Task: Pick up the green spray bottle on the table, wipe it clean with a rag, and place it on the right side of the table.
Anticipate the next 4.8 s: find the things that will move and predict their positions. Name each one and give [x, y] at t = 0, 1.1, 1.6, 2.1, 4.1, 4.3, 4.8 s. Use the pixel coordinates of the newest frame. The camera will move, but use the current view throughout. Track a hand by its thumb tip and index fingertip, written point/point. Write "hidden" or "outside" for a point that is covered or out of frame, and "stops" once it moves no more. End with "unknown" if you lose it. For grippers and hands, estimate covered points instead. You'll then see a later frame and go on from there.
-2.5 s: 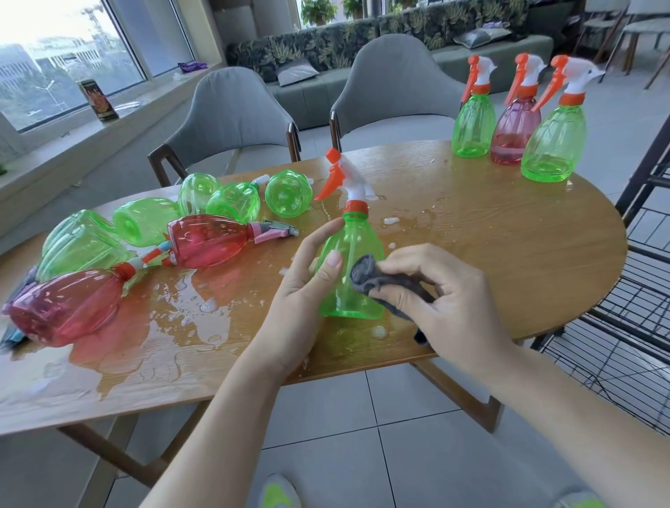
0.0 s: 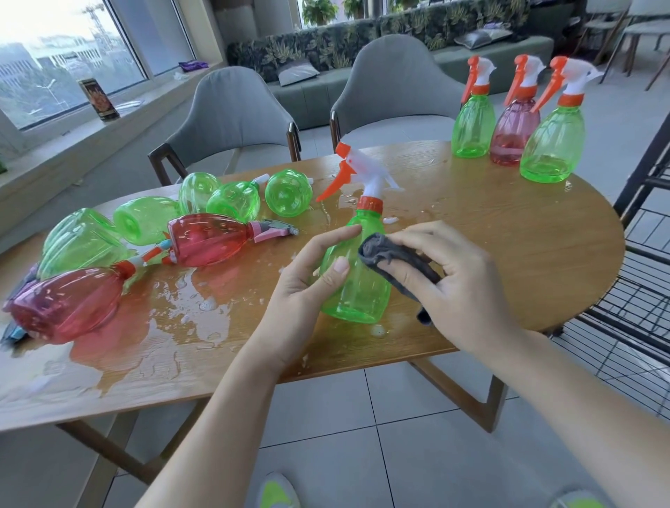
green spray bottle: [358, 262] hidden [351, 261] [352, 258] [343, 267] [349, 269] [347, 263]
dark gray rag: [398, 264] hidden [388, 276] [363, 303] [379, 268] [384, 259] [359, 304]

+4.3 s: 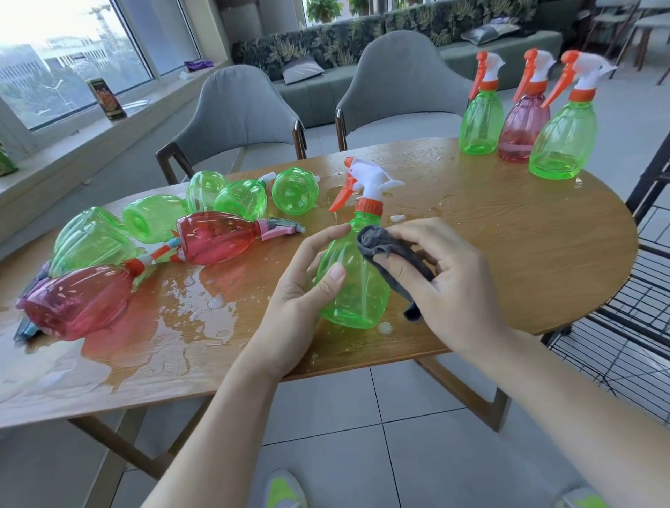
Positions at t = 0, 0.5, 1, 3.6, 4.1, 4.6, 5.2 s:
dark gray rag: [393, 257] [368, 302] [403, 263] hidden hidden [402, 257] [392, 277]
left hand: [350, 260]/[344, 226] [349, 255]/[350, 227] [349, 267]/[362, 234] unknown
right hand: [384, 254]/[385, 235] [376, 292]/[368, 271] [395, 257]/[392, 236] unknown

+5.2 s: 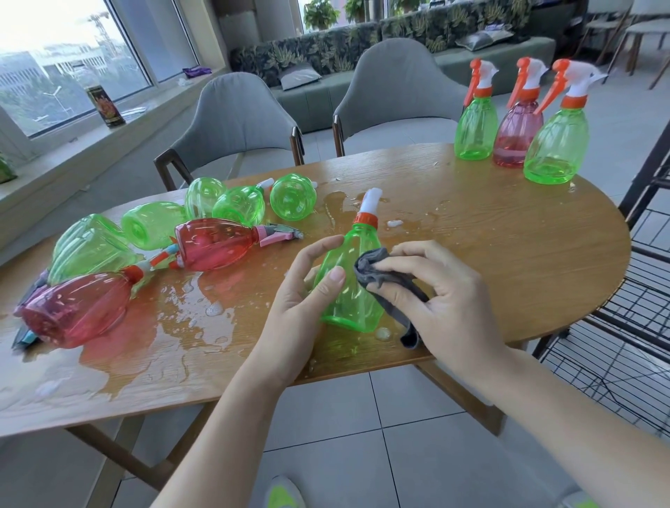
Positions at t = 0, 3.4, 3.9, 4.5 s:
green spray bottle: [354, 272] [336, 271] [340, 278] [339, 280]
dark gray rag: [389, 283] [358, 306] [362, 285] [378, 288]
left hand: [345, 269]/[346, 242] [327, 264]/[321, 237] [333, 278]/[329, 245] [321, 288]/[337, 247]
right hand: [380, 280]/[380, 263] [362, 295]/[351, 281] [368, 279]/[358, 261] [378, 266]/[371, 247]

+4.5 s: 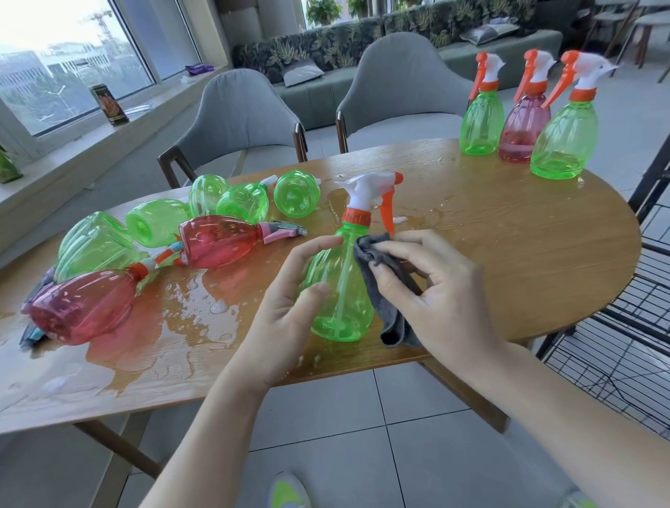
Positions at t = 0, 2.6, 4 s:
green spray bottle: [343, 277] [329, 268] [334, 269]
dark gray rag: [383, 285] [365, 302] [375, 294]
left hand: [325, 285]/[342, 243] [324, 259]/[322, 226] [335, 270]/[333, 236]
right hand: [383, 263]/[376, 244] [365, 288]/[355, 269] [378, 273]/[372, 252]

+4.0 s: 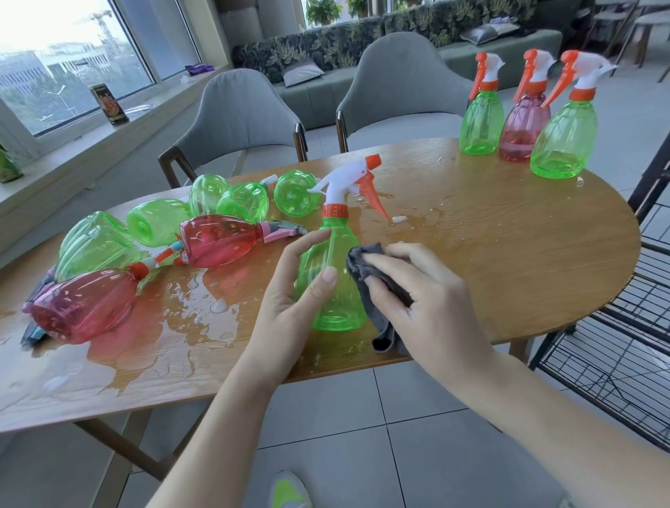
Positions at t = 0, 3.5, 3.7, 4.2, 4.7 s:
green spray bottle: [334, 268] [355, 235] [352, 242] [394, 233] [426, 239]
dark gray rag: [375, 293] [433, 243] [452, 239] [465, 211] [479, 187]
left hand: [335, 269]/[333, 235] [362, 211]/[335, 200] [372, 223]/[326, 207] [426, 264]/[404, 207] [440, 289]/[411, 204]
right hand: [378, 272]/[372, 252] [435, 227]/[435, 214] [455, 217]/[454, 208] [467, 188]/[466, 173] [481, 172]/[480, 154]

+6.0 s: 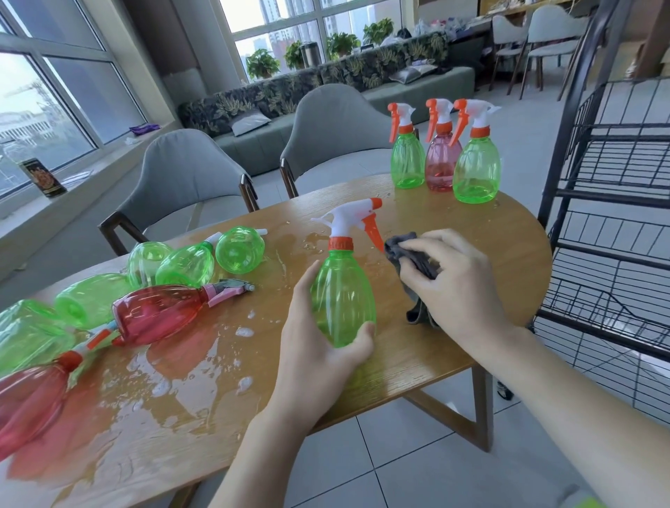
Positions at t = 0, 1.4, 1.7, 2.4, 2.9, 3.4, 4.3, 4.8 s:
green spray bottle: [342, 285] [354, 301] [361, 304] [342, 291] [351, 292] [362, 302] [355, 290] [346, 295]
dark gray rag: [410, 268] [436, 245] [423, 238] [402, 299] [396, 290] [406, 290] [389, 266] [384, 257]
left hand: [373, 328]/[326, 261] [365, 363]/[347, 271] [361, 363]/[351, 271] [361, 339]/[324, 259] [366, 343]/[325, 263] [383, 333]/[352, 266] [384, 339]/[344, 266] [379, 332]/[339, 263]
right hand: [407, 259]/[403, 244] [426, 212]/[411, 214] [417, 223]/[398, 221] [384, 262]/[378, 271] [383, 244]/[376, 258] [364, 247]/[369, 262] [347, 245]/[368, 275] [358, 246]/[368, 273]

